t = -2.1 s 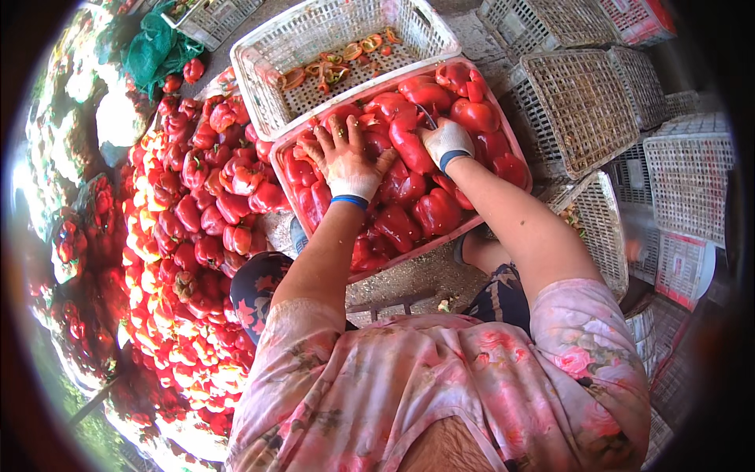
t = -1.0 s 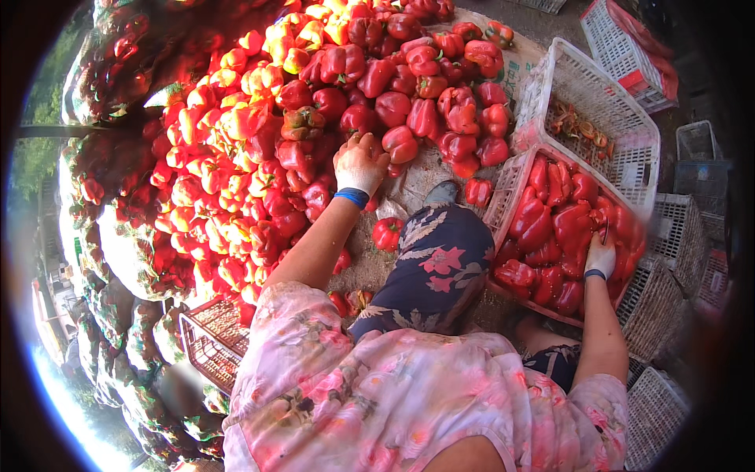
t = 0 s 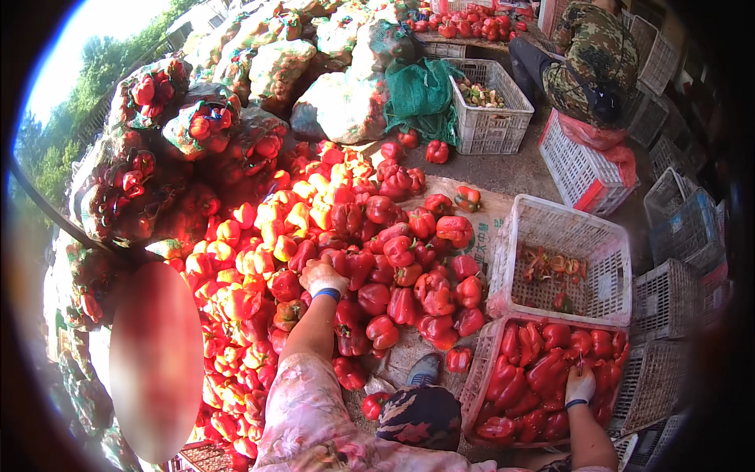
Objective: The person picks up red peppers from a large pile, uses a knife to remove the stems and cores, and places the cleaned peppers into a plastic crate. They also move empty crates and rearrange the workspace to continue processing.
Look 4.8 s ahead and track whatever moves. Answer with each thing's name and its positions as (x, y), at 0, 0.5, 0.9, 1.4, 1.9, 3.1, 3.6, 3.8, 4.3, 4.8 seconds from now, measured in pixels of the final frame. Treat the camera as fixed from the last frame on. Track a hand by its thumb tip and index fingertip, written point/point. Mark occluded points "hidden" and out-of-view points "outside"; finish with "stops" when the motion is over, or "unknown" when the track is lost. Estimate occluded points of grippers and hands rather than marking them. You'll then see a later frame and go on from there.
curved knife with wooden handle: (580, 367) (596, 352) (602, 372) (609, 354) (584, 356) (594, 366) (573, 370) (577, 370) hidden hidden
large elongated red pepper: (334, 262) (476, 278) (595, 349) (595, 327) (597, 326) (588, 337) (588, 339) (588, 332) (577, 333) (576, 308)
left hand: (345, 283)/(327, 260) (478, 296)/(468, 267) (594, 375)/(585, 326) (597, 353)/(597, 310) (596, 350)/(589, 309) (591, 340)/(589, 315) (594, 356)/(598, 320) (592, 342)/(581, 307) (586, 348)/(571, 324) (567, 304)/(571, 295)
right hand: (575, 368)/(579, 369) (586, 350)/(582, 358) (610, 363)/(599, 346) (600, 354)/(615, 331) (575, 362)/(571, 361) (594, 366)/(588, 340) (580, 348)/(575, 334) (595, 343)/(583, 340) (593, 346)/(602, 335) (629, 346)/(639, 337)

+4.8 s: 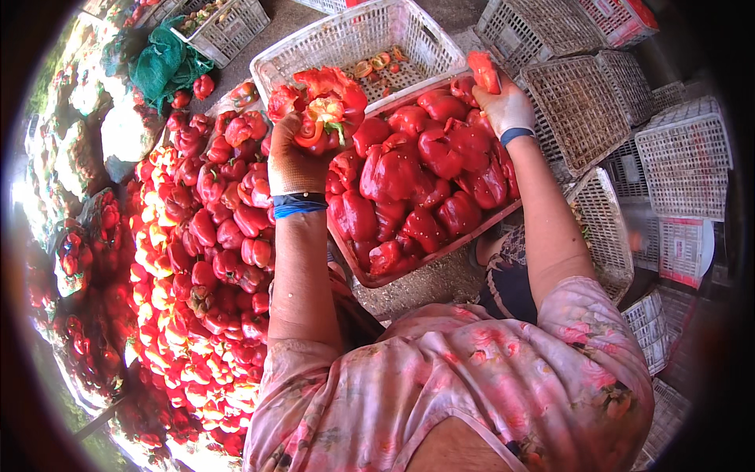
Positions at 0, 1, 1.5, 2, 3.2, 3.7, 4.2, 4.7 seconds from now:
curved knife with wooden handle: hidden hidden (387, 112) (391, 139) hidden hidden hidden hidden
large elongated red pepper: (319, 109) (311, 127) (326, 126) (354, 137) (395, 148) (370, 177) (315, 203) (345, 184)
left hand: (292, 118)/(306, 103) (297, 136)/(300, 133) (296, 120)/(310, 109) (329, 116)/(341, 114) (374, 181)/(373, 183) (323, 274)/(337, 257) (275, 268)/(288, 242) (302, 181)/(319, 160)
right hand: (474, 87)/(483, 71) (399, 129)/(399, 117) (366, 127)/(361, 85) (372, 157)/(363, 107) (440, 101)/(431, 121) (407, 126)/(401, 123) (338, 165)/(336, 152) (383, 205)/(371, 139)

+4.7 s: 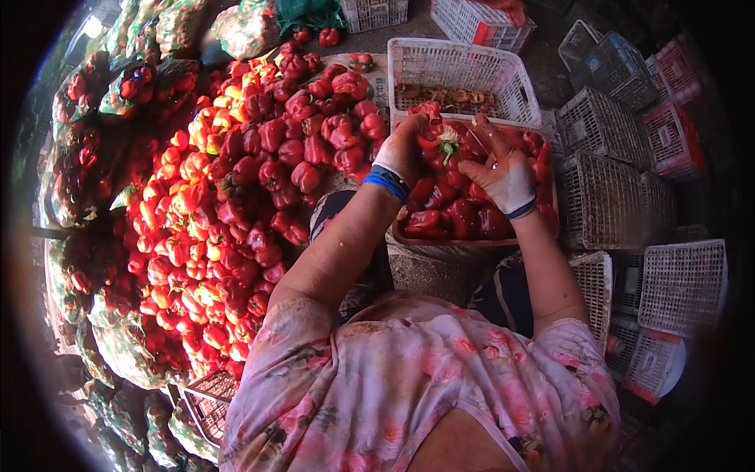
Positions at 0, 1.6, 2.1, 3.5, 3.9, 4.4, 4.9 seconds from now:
curved knife with wooden handle: hidden (491, 164) hidden (579, 211) (576, 207) (567, 200) (577, 189)
large elongated red pepper: (446, 136) (470, 154) (490, 157) (514, 173) (525, 169) hidden hidden
left hand: (420, 117)/(435, 115) (468, 135)/(473, 138) (470, 128)/(484, 124) (522, 183)/(533, 159) (533, 180)/(544, 153) (539, 177)/(539, 151) (417, 103)/(399, 88)
right hand: (463, 163)/(479, 116) (471, 160)/(473, 157) (597, 275)/(612, 271) (584, 187)/(577, 185) (580, 184)/(575, 184) (572, 178)/(565, 176) (589, 187)/(582, 181)

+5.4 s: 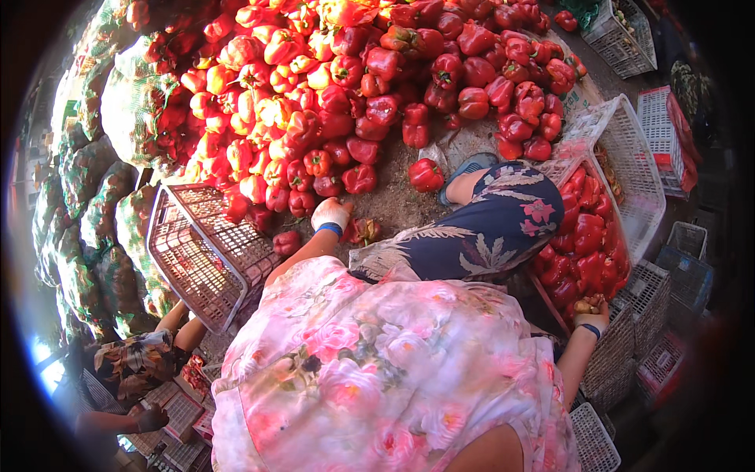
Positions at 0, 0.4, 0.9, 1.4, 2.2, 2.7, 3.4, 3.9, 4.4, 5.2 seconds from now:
curved knife with wooden handle: (590, 307) (596, 307) (595, 323) (593, 321) (588, 313) (636, 237) (626, 269) (611, 250) (622, 272) (622, 284)
plump red bell pepper: (381, 111) (381, 111) (381, 111) (381, 111) (363, 116) (629, 155) (636, 232) (637, 219) (627, 239) (625, 256)
left hand: (353, 204)/(340, 202) (328, 146)/(321, 149) (344, 111)/(327, 105) (346, 138)/(329, 116) (357, 122)/(358, 122) (622, 188)/(621, 139) (629, 251)/(636, 227) (639, 221)/(636, 212) (630, 242)/(630, 237) (631, 248)/(633, 245)
right hand: (604, 299)/(602, 297) (610, 294)/(608, 292) (607, 310)/(603, 308) (609, 307)/(604, 301) (602, 297)/(598, 294) (639, 231)/(626, 228) (631, 256)/(620, 259) (613, 245)/(604, 251) (627, 249)/(636, 245) (624, 279)/(614, 268)

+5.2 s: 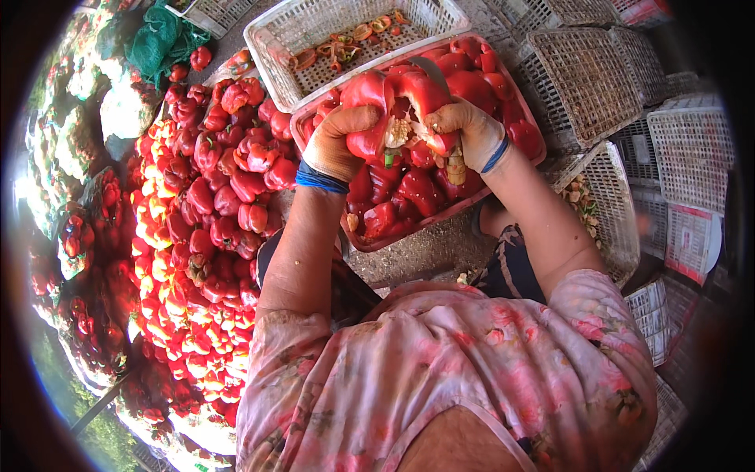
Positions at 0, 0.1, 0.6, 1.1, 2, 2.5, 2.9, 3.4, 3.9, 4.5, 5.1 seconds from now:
curved knife with wooden handle: (448, 112) (451, 115) (448, 121) (407, 200) (373, 202) (418, 158) (399, 160) (587, 142) (464, 135) (503, 90) (511, 80)
plump red bell pepper: (395, 112) (397, 113) (411, 138) (277, 114) (268, 122) (331, 112) (394, 132) (404, 121) (439, 120) (485, 60) (474, 64)
left hand: (371, 114)/(385, 86) (373, 115)/(389, 87) (387, 163)/(380, 122) (282, 118)/(269, 107) (259, 136)/(263, 121) (295, 104)/(328, 87) (382, 111)/(403, 109) (399, 104)/(404, 98) (426, 106)/(447, 110) (498, 59)/(480, 36) (478, 67)/(470, 44)
right hand: (435, 116)/(419, 126) (441, 116)/(423, 124) (455, 159)/(443, 119) (406, 224)/(402, 166) (361, 210)/(385, 194) (386, 174)/(395, 133) (385, 162)/(396, 132) (576, 154)/(586, 149) (436, 148)/(445, 128) (498, 68)/(492, 73) (500, 55)/(500, 68)

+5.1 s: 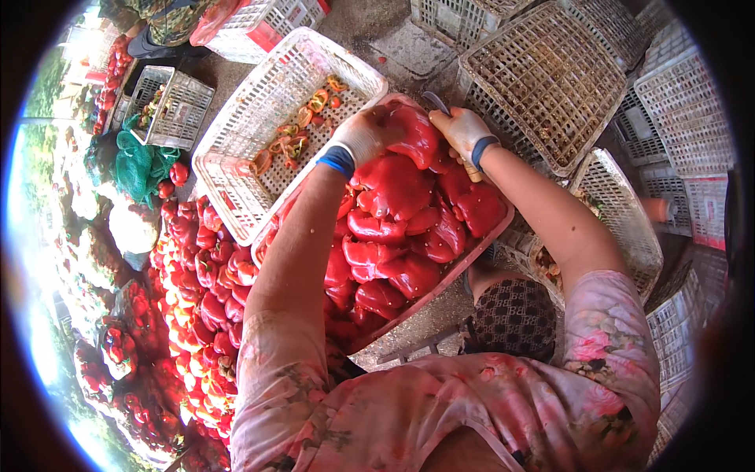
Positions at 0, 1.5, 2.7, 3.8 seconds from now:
curved knife with wooden handle: (454, 132) (431, 120) (404, 189) (493, 113)
left hand: (406, 139)/(394, 110) (422, 127)/(393, 97) (333, 200)/(311, 182) (272, 220)/(244, 214)
right hand: (430, 110)/(440, 120) (414, 116)/(420, 121) (377, 176)/(389, 192) (472, 95)/(477, 108)

